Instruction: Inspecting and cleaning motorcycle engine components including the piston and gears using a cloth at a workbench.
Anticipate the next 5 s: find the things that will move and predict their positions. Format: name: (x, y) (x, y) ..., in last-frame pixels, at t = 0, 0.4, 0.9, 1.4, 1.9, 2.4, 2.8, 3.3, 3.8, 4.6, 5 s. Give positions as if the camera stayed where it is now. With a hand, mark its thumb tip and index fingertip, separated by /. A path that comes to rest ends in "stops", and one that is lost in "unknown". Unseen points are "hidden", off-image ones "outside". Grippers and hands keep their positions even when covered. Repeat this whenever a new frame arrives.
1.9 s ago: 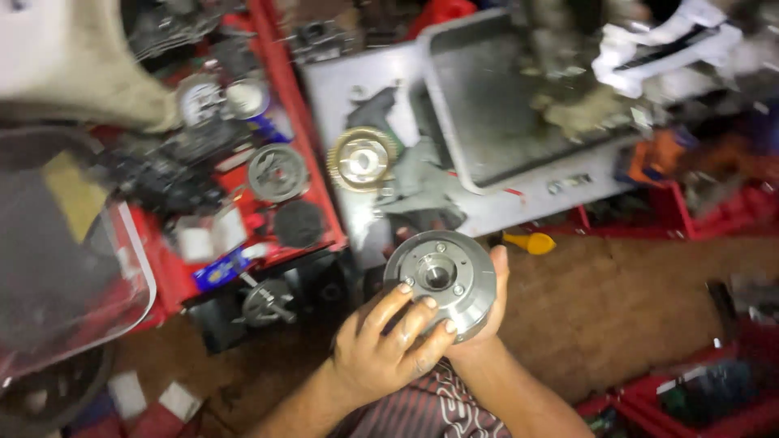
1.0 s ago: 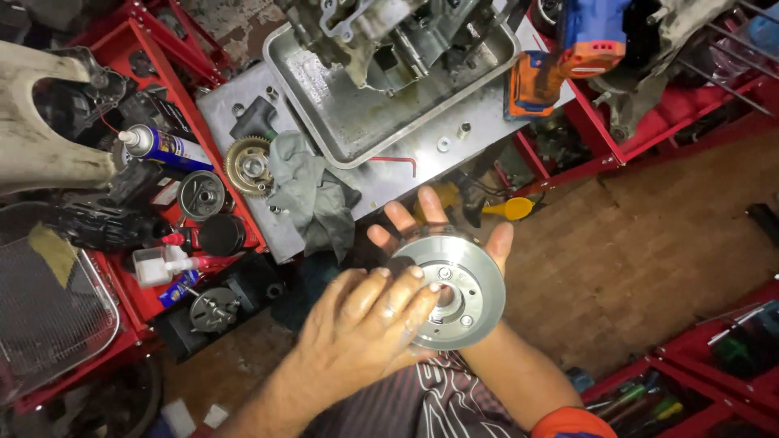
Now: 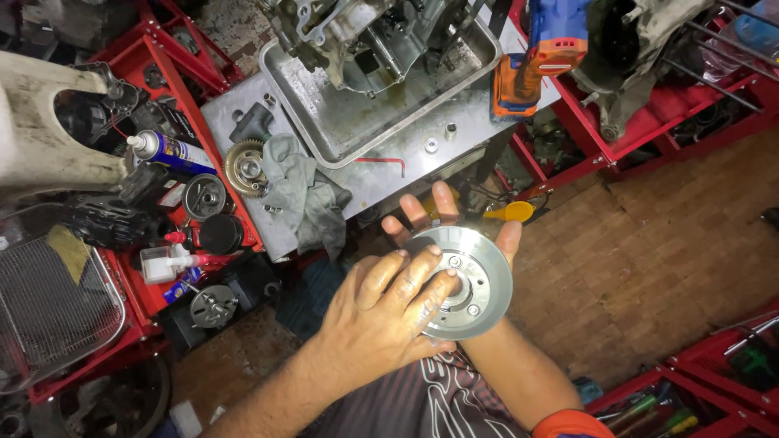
silver flywheel rotor with raised three-bolt hub: (455, 283) (451, 283) (447, 273) (430, 261) (415, 255) (412, 250) (399, 250) (391, 257) (401, 255) (258, 274) (277, 248)
grey cleaning cloth: (304, 195) (304, 195) (304, 195) (304, 195) (304, 195) (304, 195) (304, 195) (304, 195) (304, 195) (303, 190) (337, 186)
left hand: (458, 343)/(449, 279) (454, 338)/(450, 280) (454, 345)/(425, 260) (435, 334)/(397, 234) (409, 294)/(381, 214) (386, 270)/(381, 209) (361, 256)/(383, 199) (339, 272)/(380, 207) (353, 281)/(380, 209) (236, 282)/(235, 247) (282, 265)/(252, 227)
right hand: (514, 227)/(438, 190) (506, 225)/(430, 193) (503, 220)/(432, 191) (500, 231)/(435, 211) (477, 224)/(415, 211) (478, 221)/(411, 212) (464, 229)/(394, 207) (415, 292)/(429, 218) (417, 288)/(433, 212) (294, 232)/(295, 185) (346, 173)/(336, 157)

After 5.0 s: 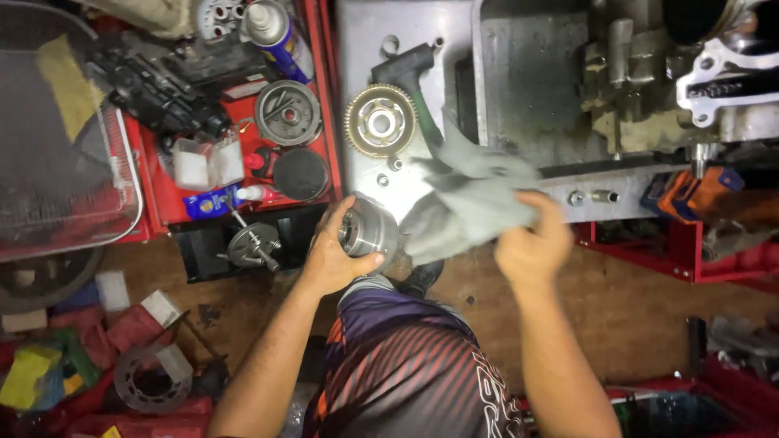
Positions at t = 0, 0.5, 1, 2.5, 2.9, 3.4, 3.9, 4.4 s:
silver flywheel rotor with raised three-bolt hub: (368, 232) (380, 227) (393, 201) stops
silver flywheel rotor with flat multi-hole face: (288, 113) (288, 113) (288, 113) (290, 105) (290, 107) (289, 110) (352, 162) (475, 285)
grey cleaning cloth: (469, 201) (586, 205) (577, 174) stops
left hand: (379, 264)/(352, 198) (404, 259)/(385, 196) (416, 233)/(403, 171) (321, 121)/(265, 85) (325, 129)/(272, 83) (320, 132)/(267, 84) (371, 208)/(337, 113) (460, 337)/(475, 241)
right hand: (510, 211)/(517, 194) (610, 235)/(621, 225) (583, 192)/(616, 162) (454, 201)/(477, 201) (457, 196)/(479, 187) (461, 216)/(488, 195) (461, 213)/(424, 172) (485, 266)/(470, 210)

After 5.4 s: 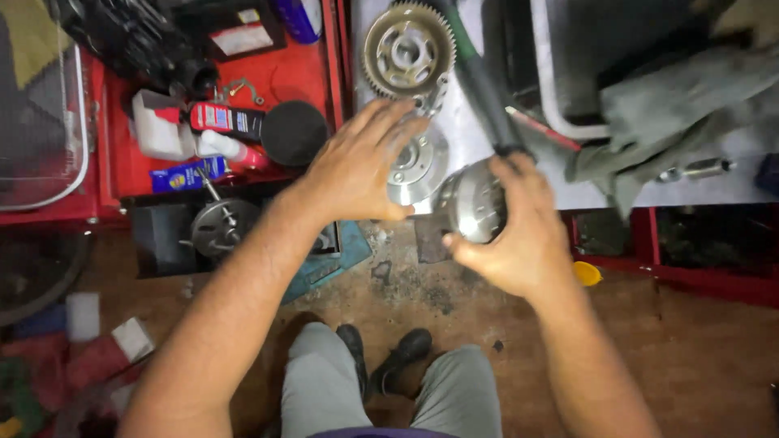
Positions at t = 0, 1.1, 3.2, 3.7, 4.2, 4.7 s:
silver flywheel rotor with raised three-bolt hub: (411, 163) (402, 157) (389, 173) (386, 173) (389, 169) (388, 163)
silver flywheel rotor with flat multi-hole face: (476, 204) (467, 196) (470, 190) (462, 199) (481, 188) (479, 187)
left hand: (408, 218)/(425, 121) (396, 202)/(410, 129) (353, 177)/(380, 152) (350, 173)/(369, 132) (355, 171)/(378, 141) (354, 166)/(379, 136)
right hand: (450, 250)/(494, 163) (455, 199)/(478, 143) (473, 169)/(480, 137) (470, 191)/(488, 147) (531, 228)/(535, 186) (507, 226)/(532, 182)

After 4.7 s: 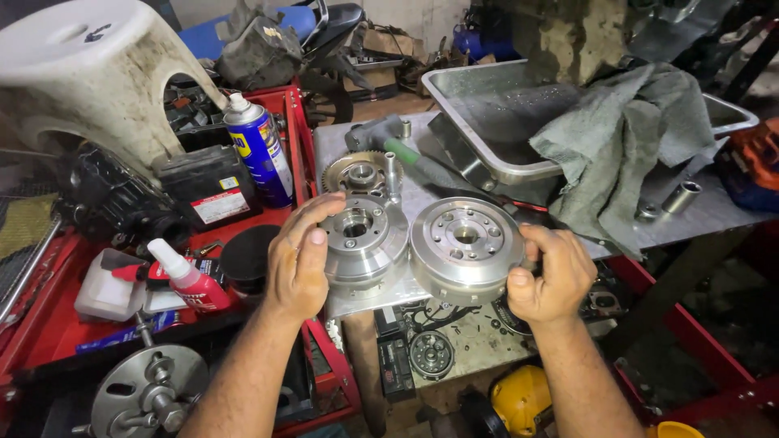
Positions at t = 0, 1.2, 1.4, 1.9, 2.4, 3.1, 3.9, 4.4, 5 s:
silver flywheel rotor with raised three-bolt hub: (359, 240) (354, 148) (343, 147) (329, 149) (332, 155) (343, 152) (365, 158) (379, 159) (414, 161)
silver flywheel rotor with flat multi-hole face: (466, 248) (467, 238) (467, 250) (465, 247) (470, 244) (469, 235) (468, 205) (480, 205) (525, 162)
left hand: (317, 228)/(344, 204) (324, 233)/(333, 206) (319, 230)/(331, 205) (313, 227)/(323, 196) (317, 227)/(327, 197) (322, 231)/(332, 196) (340, 230)/(343, 230) (341, 235)/(350, 231) (352, 238)/(337, 208)
right hand: (514, 276)/(520, 230) (541, 291)/(513, 243) (542, 303)/(516, 251) (537, 286)/(523, 243) (541, 279)/(527, 238) (540, 273)/(525, 235) (520, 260)/(499, 220) (525, 246)/(502, 234) (557, 199)/(527, 204)

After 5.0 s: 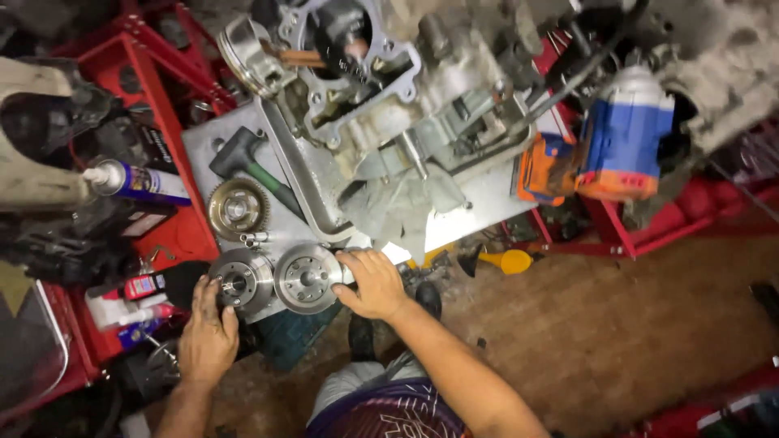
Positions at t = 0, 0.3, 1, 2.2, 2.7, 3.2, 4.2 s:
grey cleaning cloth: (402, 207) (402, 207) (402, 207) (402, 207) (402, 207) (402, 207) (299, 325)
left hand: (228, 309)/(214, 280) (253, 338)/(222, 317) outside/(222, 425) unknown
right hand: (335, 287)/(339, 255) (378, 259)/(374, 253) (396, 153)/(422, 132) (400, 137)/(426, 134) (394, 137)/(418, 126) (406, 163)/(441, 136) (269, 411)/(272, 397)

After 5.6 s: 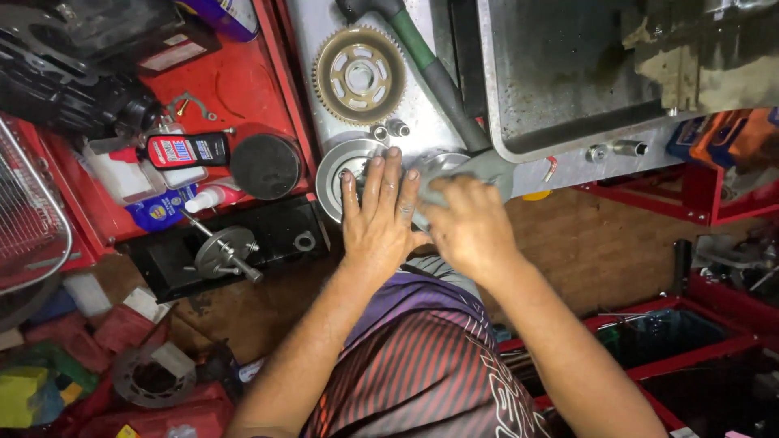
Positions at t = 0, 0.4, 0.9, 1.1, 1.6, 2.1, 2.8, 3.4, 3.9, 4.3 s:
grey cleaning cloth: (472, 183) (465, 234) (468, 242) (460, 196) (457, 217) (467, 223) (466, 243) (467, 223) (454, 262) (515, 307)
left hand: (436, 235)/(416, 166) (439, 234)/(418, 168) (437, 240)/(426, 170) (438, 240)/(426, 169) (439, 241)/(424, 168) (437, 239)/(423, 166) (425, 235)/(420, 166) (433, 236)/(419, 165) (413, 229)/(424, 166) (462, 294)/(472, 267)
right hand: (430, 217)/(424, 209) (465, 246)/(458, 236) (475, 233)/(480, 220) (456, 204)/(466, 188) (451, 234)/(453, 232) (452, 235)/(467, 227) (450, 227)/(451, 209) (451, 224)/(462, 220) (452, 250)/(447, 234) (510, 324)/(496, 280)

